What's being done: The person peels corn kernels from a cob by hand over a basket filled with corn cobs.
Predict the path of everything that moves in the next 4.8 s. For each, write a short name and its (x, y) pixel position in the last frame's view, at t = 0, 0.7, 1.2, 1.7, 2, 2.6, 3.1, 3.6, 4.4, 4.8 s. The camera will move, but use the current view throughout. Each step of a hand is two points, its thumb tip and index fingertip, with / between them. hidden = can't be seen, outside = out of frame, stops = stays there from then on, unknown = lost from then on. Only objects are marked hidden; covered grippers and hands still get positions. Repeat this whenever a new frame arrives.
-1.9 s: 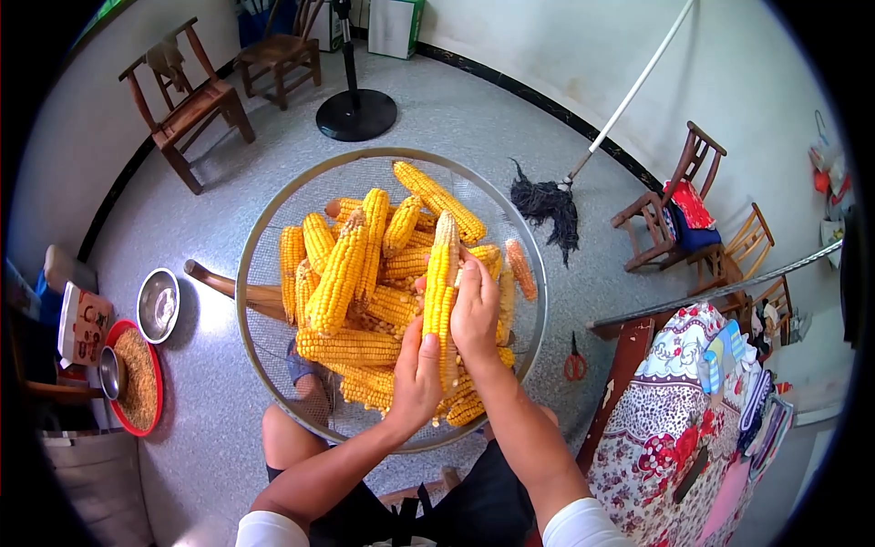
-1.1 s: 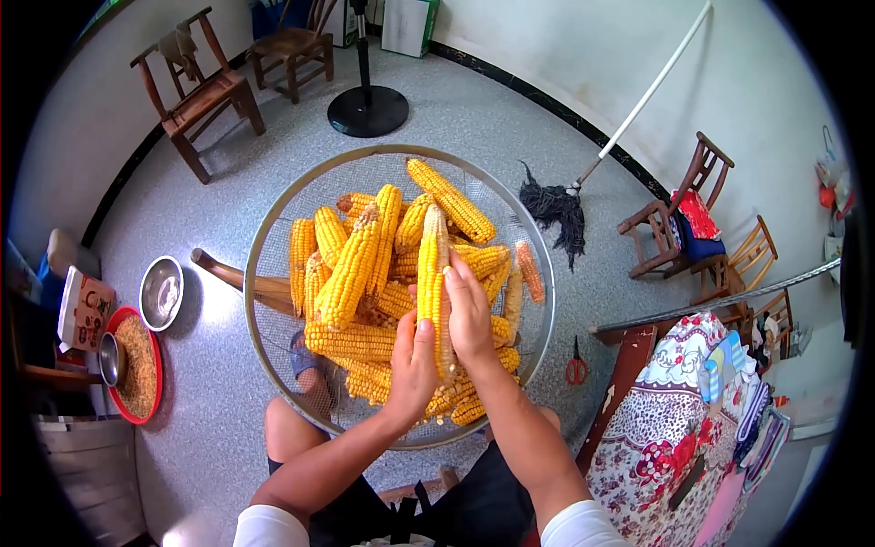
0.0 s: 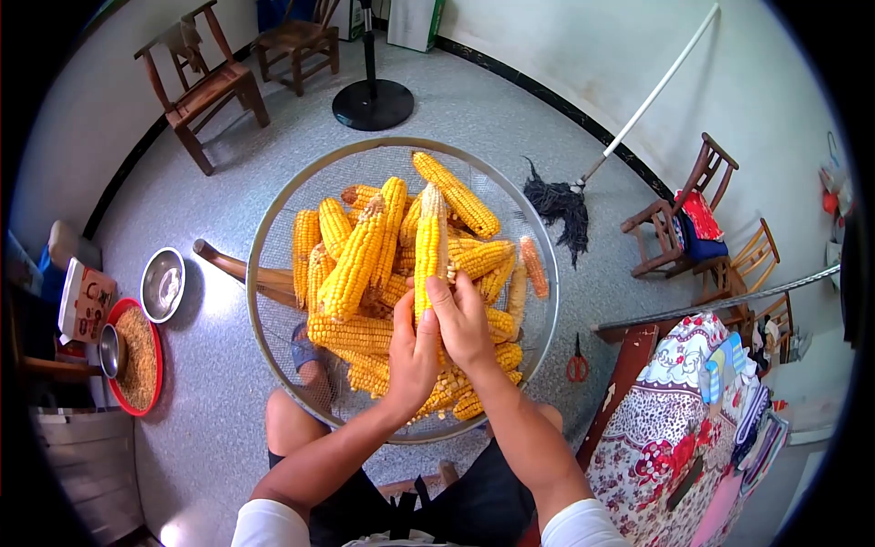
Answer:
partly shelled yellow corn cob: (431, 269) (428, 266) (428, 268) (416, 265) (420, 260) (417, 262) (420, 262) (422, 257) (411, 259) (408, 265)
left hand: (426, 310)/(424, 290) (423, 304)/(422, 285) (428, 307)/(422, 283) (410, 299)/(414, 278) (416, 299)/(412, 274) (401, 294)/(409, 274) (409, 296)/(413, 274) (409, 295)/(413, 274) (393, 286)/(409, 272) (399, 289)/(413, 276)
right hand: (441, 276)/(426, 268) (464, 270)/(449, 254) (441, 281)/(436, 261) (456, 276)/(442, 259) (433, 283)/(424, 270) (445, 283)/(434, 262) (434, 298)/(437, 269) (434, 298)/(441, 265) (443, 283)/(431, 267) (427, 303)/(432, 270)

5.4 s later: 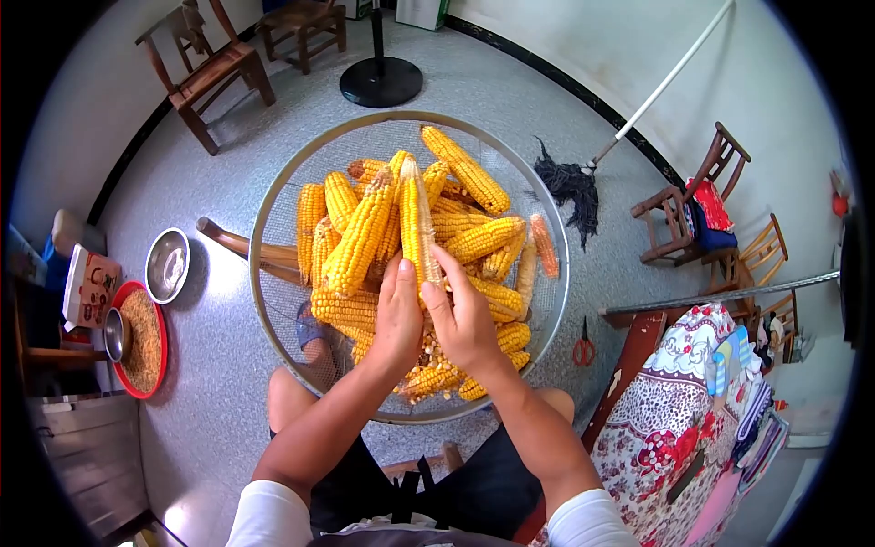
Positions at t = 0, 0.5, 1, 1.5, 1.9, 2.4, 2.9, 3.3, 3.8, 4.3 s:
partly shelled yellow corn cob: (417, 242) (417, 243) (424, 237) (426, 241) (486, 253) (487, 263) (475, 264) (468, 268) (467, 263) (454, 257)
left hand: (403, 259)/(425, 252) (399, 259)/(424, 254) (414, 262)/(420, 248) (411, 264)/(422, 250) (464, 303)/(452, 268) (475, 317)/(461, 283) (461, 303)/(455, 282) (464, 307)/(451, 282) (454, 299)/(454, 282) (454, 296)/(444, 274)
right hand: (427, 284)/(435, 246) (425, 298)/(433, 253) (448, 269)/(442, 256) (456, 270)/(452, 240) (525, 219)/(497, 203) (532, 222)/(487, 228) (519, 225)/(482, 219) (497, 227)/(466, 223) (503, 232)/(475, 223) (476, 232)/(461, 215)

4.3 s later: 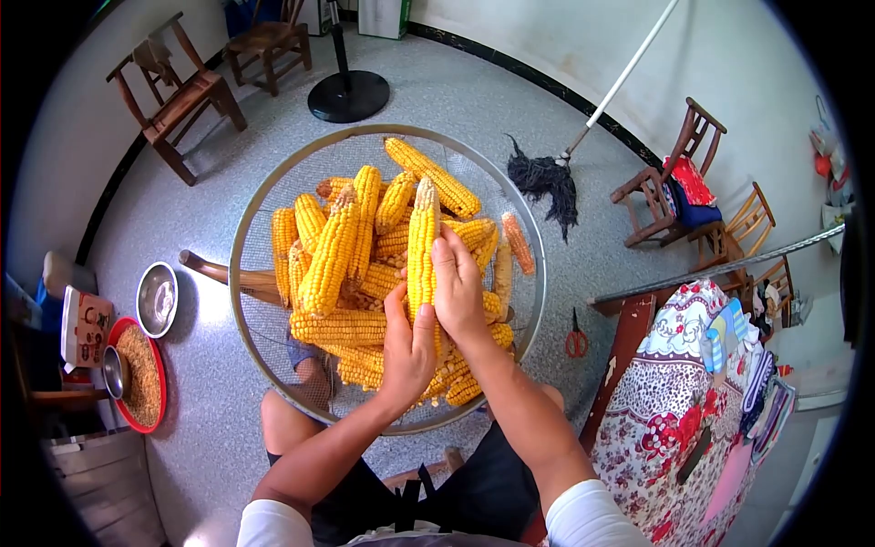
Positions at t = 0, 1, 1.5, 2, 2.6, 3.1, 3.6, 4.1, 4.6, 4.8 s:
partly shelled yellow corn cob: (422, 267) (411, 260) (412, 258) (405, 261) (402, 258) (409, 263) (393, 260) stops
left hand: (426, 305)/(415, 284) (409, 298)/(405, 282) (404, 293)/(404, 281) (395, 291)/(404, 284) (390, 293)/(405, 285) (390, 290)/(403, 283) (383, 288)/(393, 278) (390, 286)/(398, 273) (392, 284)/(396, 270) (375, 282)/(391, 270)
right hand: (441, 239)/(426, 224) (425, 253)/(419, 233) (443, 247)/(425, 235) (414, 264)/(417, 241) (407, 267)/(413, 242) (433, 266)/(429, 239) (403, 283)/(412, 254) (411, 285)/(418, 250) (420, 281)/(419, 248) (427, 279)/(416, 252)

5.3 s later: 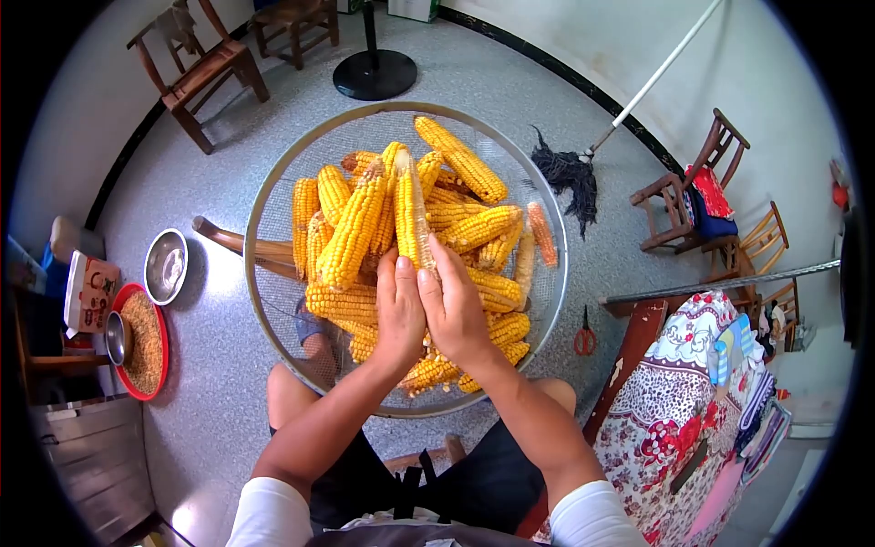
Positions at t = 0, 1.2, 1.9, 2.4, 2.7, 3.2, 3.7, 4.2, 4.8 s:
partly shelled yellow corn cob: (412, 237) (425, 233) (466, 234) (480, 256) (481, 257) (468, 259) (470, 261) (462, 262) (456, 257)
left hand: (399, 260)/(411, 248) (400, 256)/(417, 243) (453, 278)/(450, 254) (475, 309)/(456, 277) (475, 309)/(457, 278) (462, 296)/(457, 275) (465, 302)/(459, 278) (456, 296)/(455, 277) (450, 291)/(450, 273)
right hand: (421, 273)/(433, 238) (453, 247)/(444, 227) (505, 214)/(494, 192) (519, 206)/(484, 200) (521, 213)/(483, 204) (504, 210)/(468, 213) (506, 217)/(471, 216) (491, 217)/(459, 216) (498, 222)/(460, 214)

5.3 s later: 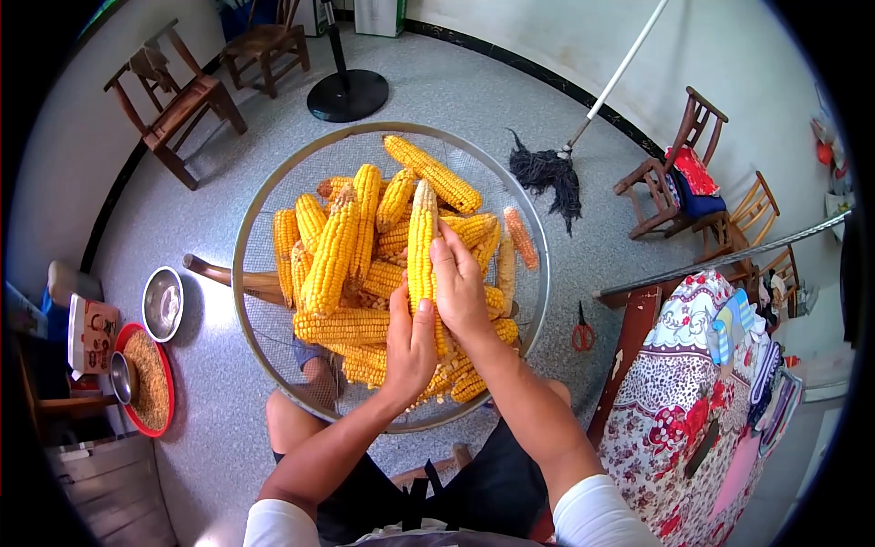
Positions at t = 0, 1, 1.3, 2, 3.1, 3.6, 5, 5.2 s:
partly shelled yellow corn cob: (422, 268) (410, 257) (408, 256) (403, 258) (391, 253) (381, 250) (389, 247) (389, 247)
left hand: (422, 301)/(422, 284) (419, 294)/(411, 275) (415, 293)/(413, 276) (396, 290)/(405, 274) (381, 286)/(391, 269) (372, 282)/(378, 263) (378, 279)/(388, 263) (379, 278)/(389, 262)
right hand: (441, 238)/(428, 222) (422, 249)/(408, 235) (422, 252)/(414, 233) (439, 244)/(414, 239) (399, 269)/(394, 251) (407, 269)/(400, 249) (409, 280)/(410, 253) (409, 278)/(409, 255)

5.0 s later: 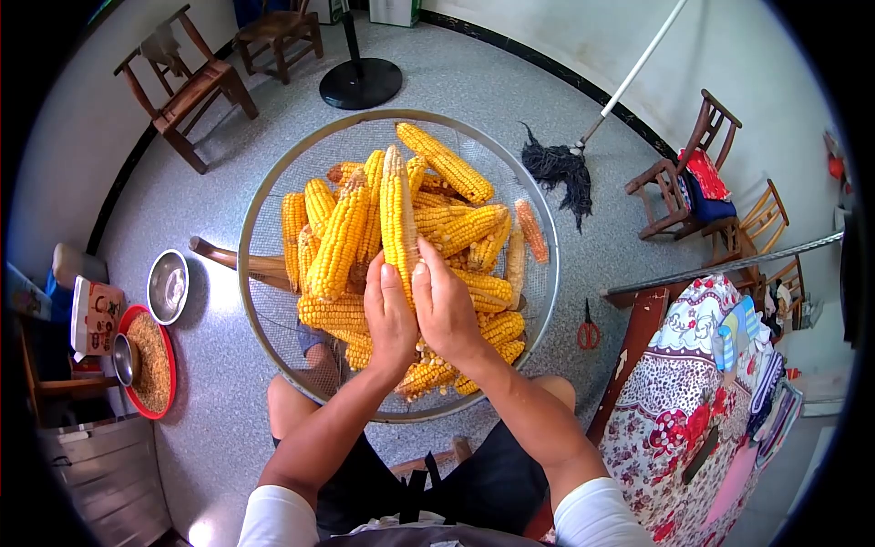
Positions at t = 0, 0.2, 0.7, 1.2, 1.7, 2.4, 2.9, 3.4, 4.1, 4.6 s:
partly shelled yellow corn cob: (398, 234) (398, 234) (389, 236) (396, 239) (405, 238) (393, 240) (394, 235) (399, 243) (455, 246) (458, 256)
left hand: (386, 265)/(397, 249) (386, 265)/(397, 248) (380, 268)/(401, 260) (383, 263)/(399, 252) (386, 266)/(404, 254) (382, 265)/(400, 253) (383, 263)/(399, 250) (379, 262)/(403, 255) (450, 298)/(434, 269) (451, 308)/(441, 277)
right hand: (417, 267)/(419, 241) (417, 265)/(418, 243) (406, 273)/(414, 240) (417, 264)/(417, 244) (422, 262)/(424, 237) (401, 279)/(414, 241) (415, 278)/(417, 239) (431, 263)/(420, 248) (491, 203)/(457, 193) (494, 207)/(453, 223)

